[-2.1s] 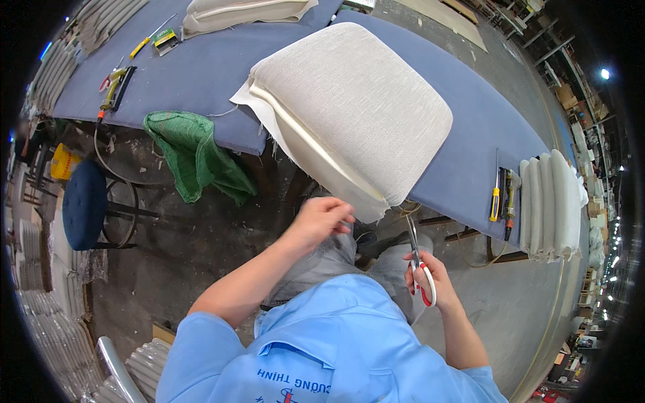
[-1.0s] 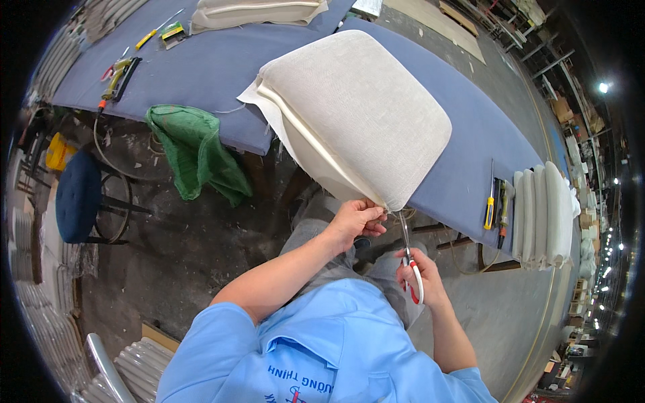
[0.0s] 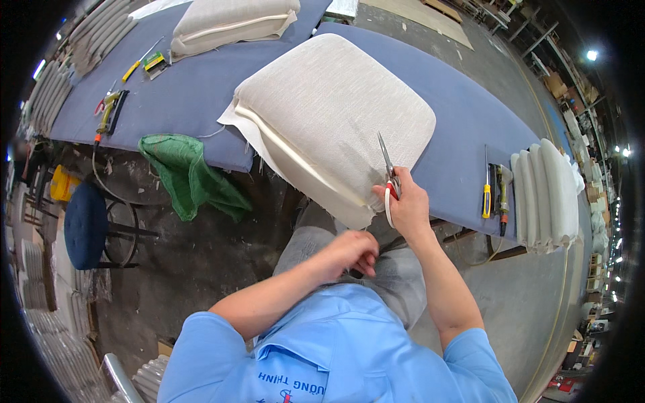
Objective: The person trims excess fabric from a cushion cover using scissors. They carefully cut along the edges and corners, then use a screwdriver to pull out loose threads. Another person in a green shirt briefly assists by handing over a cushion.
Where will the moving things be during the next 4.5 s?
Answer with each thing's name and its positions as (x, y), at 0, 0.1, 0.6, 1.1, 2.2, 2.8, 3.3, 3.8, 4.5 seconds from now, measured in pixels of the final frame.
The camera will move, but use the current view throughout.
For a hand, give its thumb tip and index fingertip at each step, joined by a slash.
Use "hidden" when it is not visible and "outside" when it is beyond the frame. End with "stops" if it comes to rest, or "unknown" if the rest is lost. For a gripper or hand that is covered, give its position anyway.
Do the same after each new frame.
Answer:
red and white scissors: (390, 181) (391, 179) (391, 179) (392, 180) (389, 181) (414, 225) (427, 246) (454, 254) (398, 259)
beige fabric-covered seat cushion: (331, 123) (332, 123) (328, 120) (329, 119) (322, 121) (332, 123) (338, 122) (377, 128) (388, 132)
left hand: (375, 248)/(376, 253) (359, 221)/(362, 224) (366, 208)/(370, 211) (376, 232)/(378, 234) (169, 186)/(172, 183) (346, 229)/(348, 234) (321, 187)/(323, 178) (385, 187)/(385, 184) (399, 213)/(395, 218)
right hand: (374, 186)/(392, 175) (376, 185)/(393, 174) (375, 188)/(392, 177) (376, 188)/(392, 177) (376, 187)/(390, 175) (395, 225)/(404, 214) (413, 245)/(419, 235) (449, 249)/(448, 241) (405, 253)/(384, 253)

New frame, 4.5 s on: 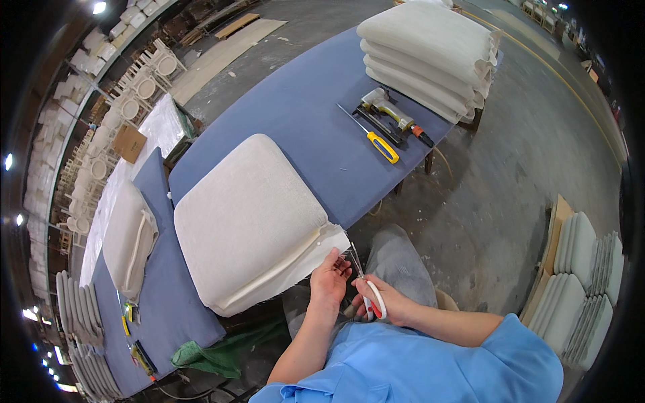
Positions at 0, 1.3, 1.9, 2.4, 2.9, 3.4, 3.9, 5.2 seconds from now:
red and white scissors: (364, 283) (353, 278) (349, 274) (347, 272) (346, 271) (347, 266) (345, 266) (340, 259)
left hand: (333, 249)/(337, 253) (336, 249)/(334, 253) (333, 252)/(332, 255) (330, 256)/(330, 258) (330, 257)/(331, 259) (339, 248)/(344, 249) (345, 246)/(346, 245) (340, 253)/(348, 245)
right hand: (358, 279)/(353, 287) (342, 283)/(353, 277) (337, 281)/(347, 274) (335, 278)/(345, 271) (334, 275)/(343, 270) (336, 268)/(341, 276) (334, 269)/(338, 272) (328, 258)/(338, 261)

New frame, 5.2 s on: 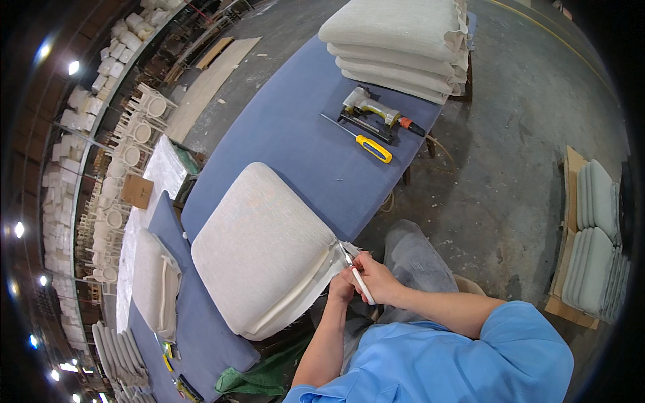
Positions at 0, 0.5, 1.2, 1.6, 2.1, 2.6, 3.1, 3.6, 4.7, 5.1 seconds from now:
red and white scissors: (354, 269) (359, 264) (407, 245) (406, 250) (350, 216) (323, 213) (278, 246) (271, 212) (296, 213) (301, 227)
beige fabric-covered seat cushion: (265, 251) (269, 250) (269, 250) (269, 250) (269, 250) (262, 249) (215, 293) (199, 272) (194, 247) (195, 251)
small fabric scrap: (351, 248) (361, 245) (294, 378) hidden hidden hidden hidden hidden hidden hidden
left hand: (356, 260)/(363, 251) (364, 262)/(369, 272) (297, 380)/(299, 376) (248, 388)/(248, 384) (239, 348)/(233, 342) (213, 303)/(215, 300) (131, 303)/(144, 297) (155, 301)/(122, 303) (229, 243)/(218, 227) (231, 264)/(222, 259)
right hand: (341, 271)/(353, 270) (346, 266)/(357, 267) (401, 243)/(399, 240) (397, 250)/(399, 241) (332, 223)/(343, 205) (303, 224)/(314, 206) (258, 260)/(269, 251) (246, 224)/(253, 217) (267, 229)/(268, 211) (273, 246)/(272, 220)

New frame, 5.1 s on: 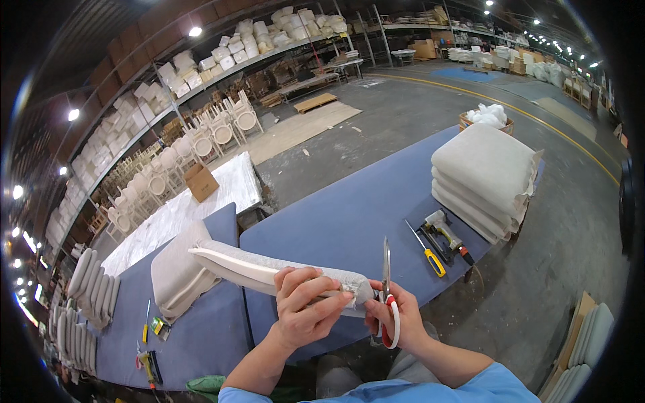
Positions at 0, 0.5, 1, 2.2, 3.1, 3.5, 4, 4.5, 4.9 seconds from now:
red and white scissors: (388, 297) (389, 302) (388, 305) (423, 292) (419, 279) (417, 274) (419, 271) (420, 269) (416, 265)
left hand: (340, 302)/(348, 297) (346, 307)/(347, 307) (345, 313)/(348, 298) (347, 283)/(348, 278) (349, 281)/(347, 267) (351, 279)/(348, 266) (351, 281)/(349, 268) (350, 282)/(348, 262) (351, 281)/(340, 253)
right hand: (367, 302)/(366, 285) (367, 310)/(367, 289) (368, 313)/(366, 292) (427, 318)/(421, 281) (428, 308)/(427, 269) (430, 300)/(427, 264) (431, 294)/(424, 260) (431, 283)/(420, 256) (423, 286)/(425, 259)

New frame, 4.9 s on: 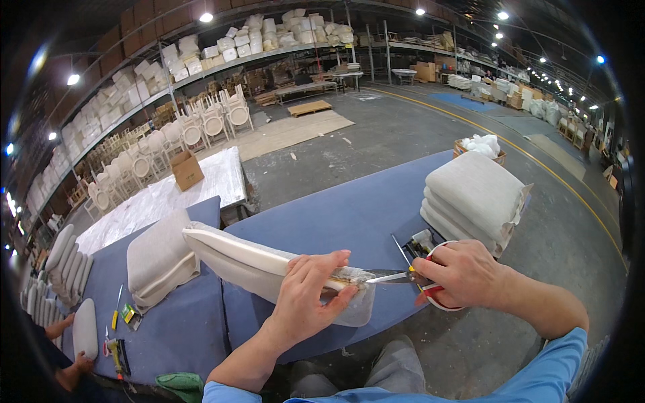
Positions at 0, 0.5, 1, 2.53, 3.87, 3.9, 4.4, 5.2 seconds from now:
red and white scissors: (414, 277) (407, 279) (402, 276) (392, 275) (413, 291) (412, 291) (415, 285) (417, 283)
left hand: (351, 288)/(345, 259) (350, 291)/(335, 293) (348, 291)/(340, 291) (344, 290)/(304, 253) (340, 304)/(346, 304) (341, 303)/(346, 303) (345, 299)/(347, 302) (346, 301)/(349, 303)
right hand: (418, 298)/(423, 272) (411, 307)/(417, 278) (409, 301)/(414, 272) (401, 299)/(406, 268) (417, 319)/(421, 290) (416, 318)/(420, 290) (428, 303)/(432, 277) (420, 309)/(421, 276)

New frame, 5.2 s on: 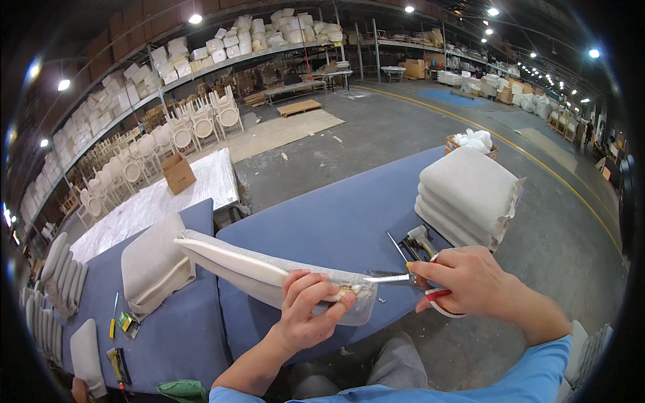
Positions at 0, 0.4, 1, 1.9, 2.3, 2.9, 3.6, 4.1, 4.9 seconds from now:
red and white scissors: (417, 280) (419, 278) (411, 289) (418, 317) (418, 309) (418, 308) (394, 319) (414, 316) (428, 306)
beige fabric-covered seat cushion: (274, 276) (275, 275) (274, 274) (274, 276) (274, 277) (272, 278) (276, 279) (289, 278) (284, 276)
left hand: (346, 301)/(350, 303) (349, 296)/(354, 296) (347, 292)/(356, 288) (348, 296)/(356, 295) (344, 303)/(357, 296) (344, 305)/(355, 296) (342, 281)/(347, 271) (343, 286)/(352, 278) (332, 256)/(334, 252)
right hand: (421, 306)/(420, 273) (439, 280)/(427, 260) (414, 311)/(417, 278) (419, 317)/(407, 334) (405, 317)/(428, 333) (417, 314)/(410, 330) (394, 338)/(375, 316) (415, 333)/(393, 317) (427, 302)/(409, 326)

